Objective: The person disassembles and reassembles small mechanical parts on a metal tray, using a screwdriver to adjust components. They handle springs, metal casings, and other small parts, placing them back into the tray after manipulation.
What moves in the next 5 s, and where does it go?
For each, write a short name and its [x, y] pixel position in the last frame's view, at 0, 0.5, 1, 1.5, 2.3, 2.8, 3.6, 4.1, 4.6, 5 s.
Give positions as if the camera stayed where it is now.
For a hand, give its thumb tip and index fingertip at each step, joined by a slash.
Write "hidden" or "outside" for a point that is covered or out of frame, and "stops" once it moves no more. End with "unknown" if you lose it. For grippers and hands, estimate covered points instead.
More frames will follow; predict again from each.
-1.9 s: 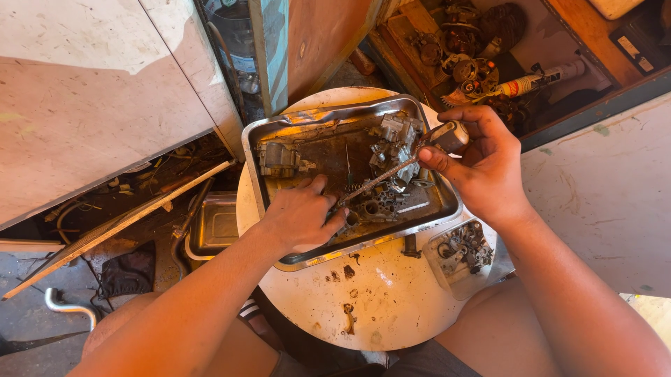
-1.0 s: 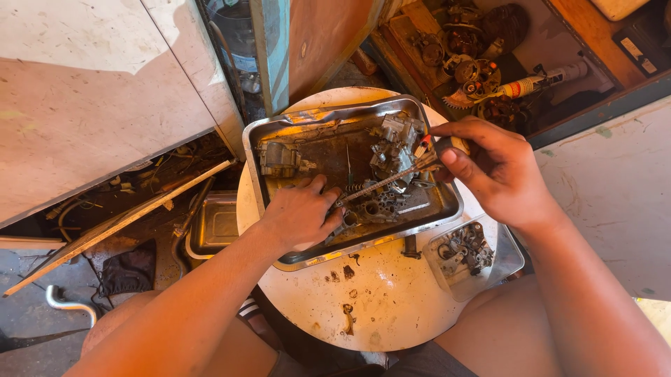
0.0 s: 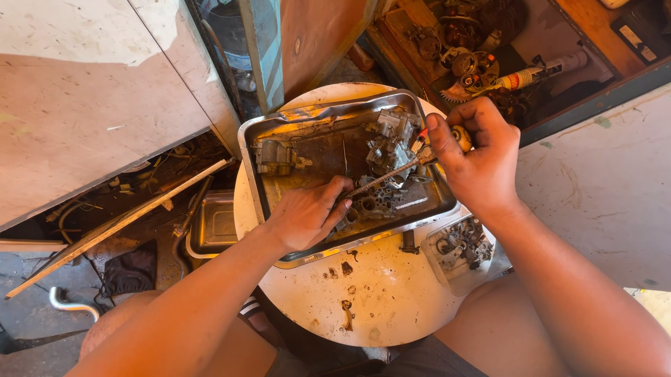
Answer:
screwdriver with yellow and black handle: [418, 160] [410, 147] [408, 147] [405, 150] [404, 152] [407, 148] [404, 148] stops
right hand: [433, 115]/[449, 126] [432, 141]/[430, 111] [433, 134]/[434, 96] [425, 146]/[432, 112] [438, 151]/[450, 126] [443, 144]/[451, 134] [448, 141]/[454, 131] [445, 145]/[459, 140] [435, 149]/[463, 146] [438, 141]/[461, 148]

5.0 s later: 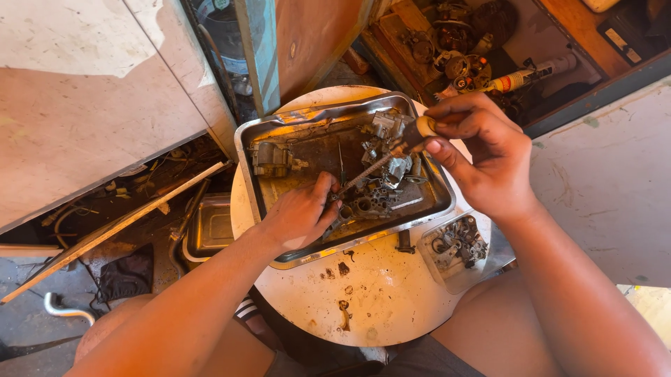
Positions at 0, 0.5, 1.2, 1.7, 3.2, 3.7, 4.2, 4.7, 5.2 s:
right hand: [429, 139]/[450, 145] [437, 138]/[446, 136] [420, 145]/[458, 139] [434, 139]/[432, 118] [432, 139]/[440, 132] [429, 143]/[423, 118] [430, 148]/[442, 140] [429, 143]/[443, 135] [432, 143]/[445, 142]

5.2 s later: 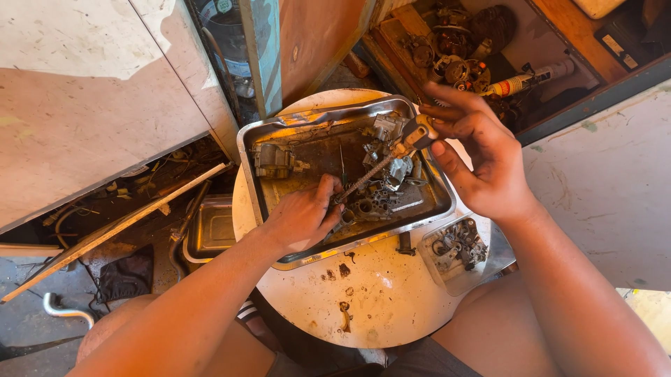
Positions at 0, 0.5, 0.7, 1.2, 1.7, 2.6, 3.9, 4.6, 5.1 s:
right hand: [436, 145]/[448, 144] [434, 143]/[429, 130] [430, 149]/[426, 121] [425, 150]/[456, 146] [437, 143]/[440, 142] [434, 147]/[448, 148] [429, 145]/[421, 122] [419, 151]/[445, 141] [425, 154]/[445, 148]

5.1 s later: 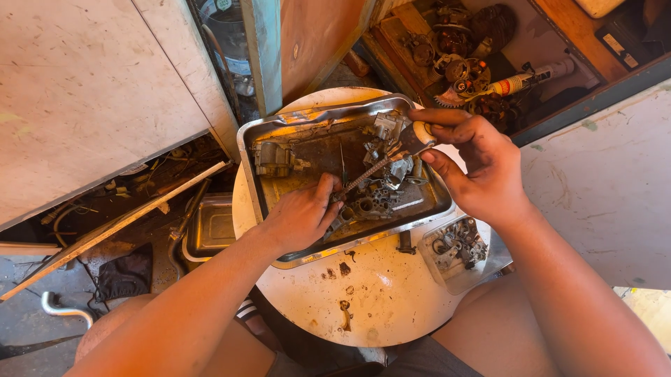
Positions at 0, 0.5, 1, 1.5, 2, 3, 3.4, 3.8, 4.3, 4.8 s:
screwdriver with yellow and black handle: [396, 154] [400, 153] [401, 151] [436, 147] [392, 190] [396, 202] [397, 188] [404, 190] [417, 201] [422, 193]
grey metal carburetor body: [335, 217] [338, 215] [338, 215] [328, 201] [325, 179] [342, 191] [347, 195] [351, 211] [345, 215] [361, 215]
left hand: [342, 206]/[337, 191] [343, 208]/[337, 190] [346, 207]/[338, 190] [325, 200]/[333, 160] [298, 159]/[309, 142] [324, 173]/[329, 160] [325, 163]/[363, 183] [341, 187]/[369, 203] [329, 197]/[366, 202] [354, 243]/[349, 181]
right hand: [428, 152]/[449, 146] [422, 152]/[441, 121] [432, 150]/[438, 131] [439, 135]/[449, 106] [362, 215]/[357, 155] [360, 209]/[359, 164] [357, 190]/[369, 166] [366, 194]/[372, 187] [377, 211]/[368, 191] [396, 195]/[370, 176]

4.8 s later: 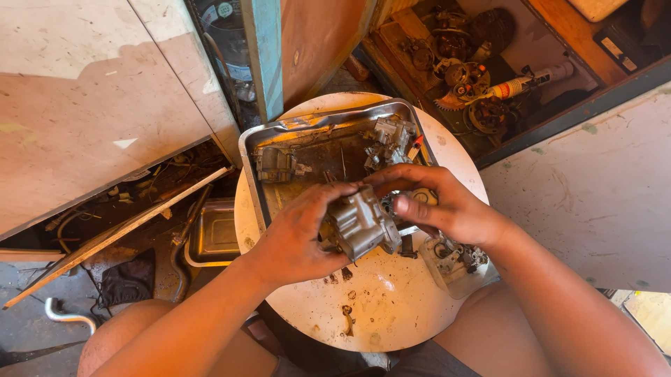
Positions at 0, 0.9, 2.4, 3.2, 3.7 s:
screwdriver with yellow and black handle: [420, 200] [388, 191] [389, 188] [370, 216] [350, 223]
grey metal carburetor body: [361, 222] [347, 201] [327, 211] [325, 216] [321, 217]
left hand: [354, 250]/[348, 189] [352, 245]/[322, 150] [318, 241]/[323, 193] [320, 241]/[319, 185] [321, 242]/[325, 189]
right hand: [395, 202]/[369, 183] [354, 197]/[355, 180] [364, 200]/[359, 182] [352, 226]/[344, 216] [334, 235]/[332, 216]

